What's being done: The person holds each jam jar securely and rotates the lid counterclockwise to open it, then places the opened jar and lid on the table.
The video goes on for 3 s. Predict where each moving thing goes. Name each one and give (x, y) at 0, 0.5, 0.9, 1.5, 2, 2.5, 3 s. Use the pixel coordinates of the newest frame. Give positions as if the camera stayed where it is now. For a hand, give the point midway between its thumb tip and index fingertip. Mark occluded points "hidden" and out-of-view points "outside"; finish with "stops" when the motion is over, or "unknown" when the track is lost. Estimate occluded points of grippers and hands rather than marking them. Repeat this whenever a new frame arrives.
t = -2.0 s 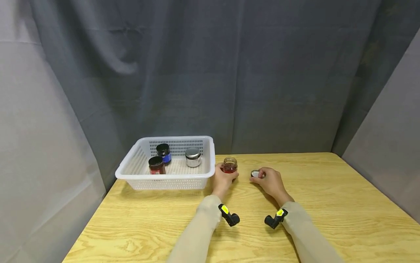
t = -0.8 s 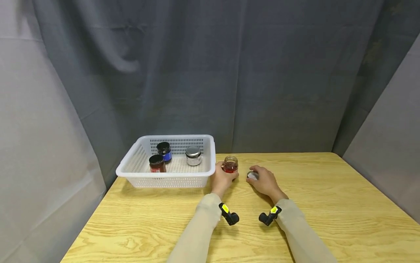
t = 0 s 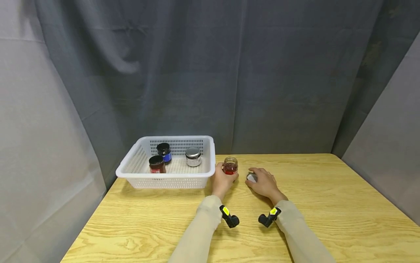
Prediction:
left hand: (237, 168) (237, 168) (237, 165) (242, 157) (247, 150) (256, 145) (237, 135)
right hand: (253, 173) (254, 172) (255, 168) (255, 165) (254, 162) (254, 162) (248, 157)

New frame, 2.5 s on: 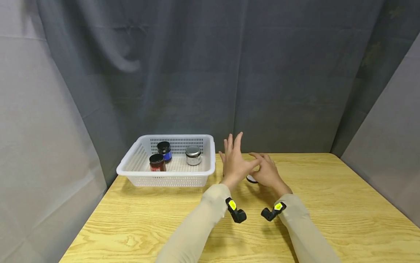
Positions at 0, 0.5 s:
left hand: (255, 144) (237, 134)

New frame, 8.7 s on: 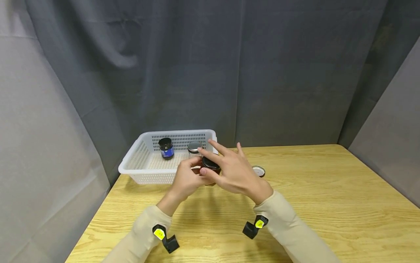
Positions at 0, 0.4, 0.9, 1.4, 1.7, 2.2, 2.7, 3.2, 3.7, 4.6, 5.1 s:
right hand: (206, 159) (206, 158) (208, 160) (208, 162) (208, 163) (209, 165) (210, 166) (209, 167) (210, 166) stops

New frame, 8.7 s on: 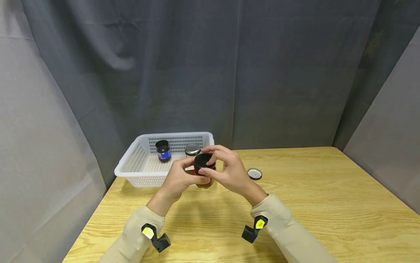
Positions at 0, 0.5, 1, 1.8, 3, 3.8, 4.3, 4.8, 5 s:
right hand: (211, 168) (208, 164) (206, 161) (206, 161) (207, 168) stops

